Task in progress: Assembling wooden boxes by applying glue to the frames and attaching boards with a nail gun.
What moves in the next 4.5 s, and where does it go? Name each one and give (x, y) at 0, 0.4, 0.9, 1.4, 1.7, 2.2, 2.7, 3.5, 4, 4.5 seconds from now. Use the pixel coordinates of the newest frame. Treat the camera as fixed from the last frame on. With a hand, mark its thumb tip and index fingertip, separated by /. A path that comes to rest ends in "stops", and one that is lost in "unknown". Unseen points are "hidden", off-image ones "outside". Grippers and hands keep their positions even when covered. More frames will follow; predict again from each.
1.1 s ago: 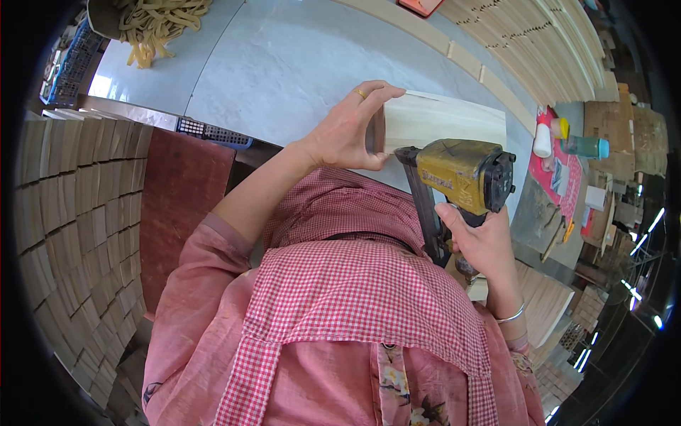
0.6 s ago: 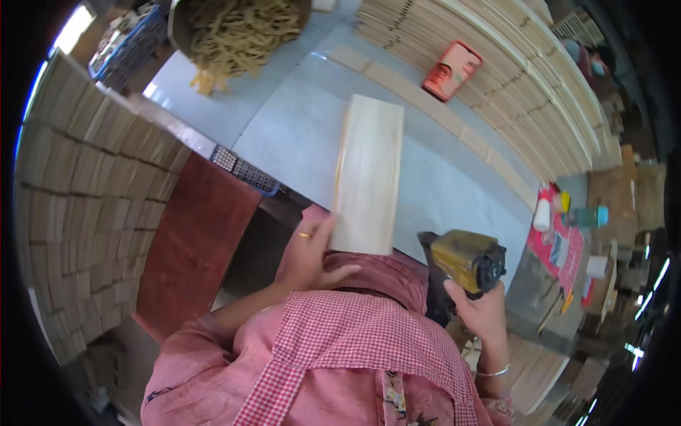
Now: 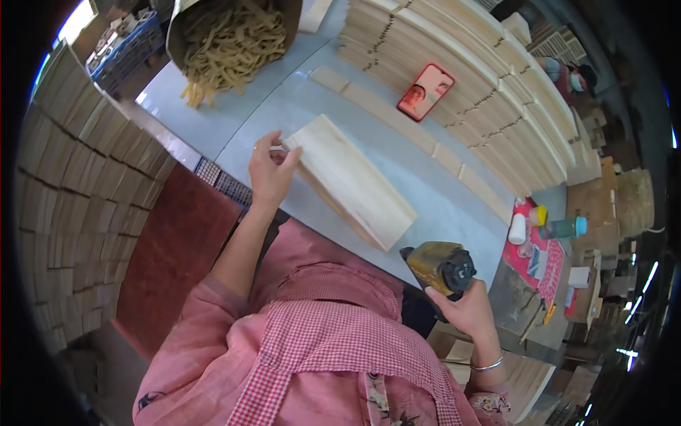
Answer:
yellow nail gun: (439, 269) (435, 266) (429, 270) (431, 271) (434, 266) (444, 256) (443, 249) (473, 268) (486, 241) (484, 242)
pale wooden box: (351, 182) (361, 181) (359, 182) (359, 180) (360, 181) (360, 181) (359, 183) (364, 176) (380, 198) (380, 198)
left hand: (296, 152)/(283, 138) (315, 131)/(305, 118) (315, 130)/(307, 121) (318, 127)/(310, 119) (316, 123)/(311, 119) (315, 123)/(311, 119) (309, 124)/(306, 121) (377, 209)/(402, 173) (411, 219)/(413, 178) (411, 227)/(411, 175)
right hand: (433, 291)/(442, 284) (424, 296)/(437, 283) (418, 293)/(429, 288) (417, 293)/(427, 286) (422, 285)/(431, 277) (433, 278)/(444, 262) (432, 272)/(442, 263) (461, 288)/(468, 283) (475, 261)/(478, 267) (471, 259)/(473, 266)

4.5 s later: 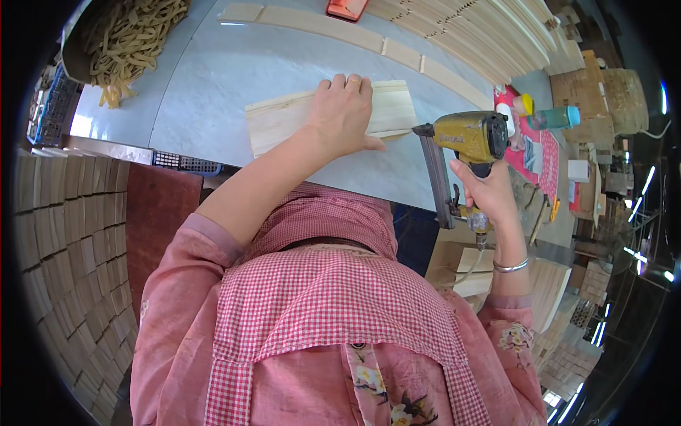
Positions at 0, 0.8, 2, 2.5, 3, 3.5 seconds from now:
yellow nail gun: (466, 141) (439, 138) (386, 157) (389, 160) (372, 127) (359, 114)
pale wooden box: (331, 117) (351, 111) (361, 111) (359, 107) (352, 101) (341, 102)
left hand: (377, 139)/(360, 82) (323, 137)/(317, 85) (319, 157)/(304, 93) (320, 159)/(303, 92) (322, 159)/(295, 89) (321, 160)/(291, 89)
right hand: (455, 163)/(459, 171) (429, 166)/(435, 164) (375, 192)/(383, 177) (374, 195)/(380, 185) (362, 165)/(374, 154) (357, 151)/(371, 138)

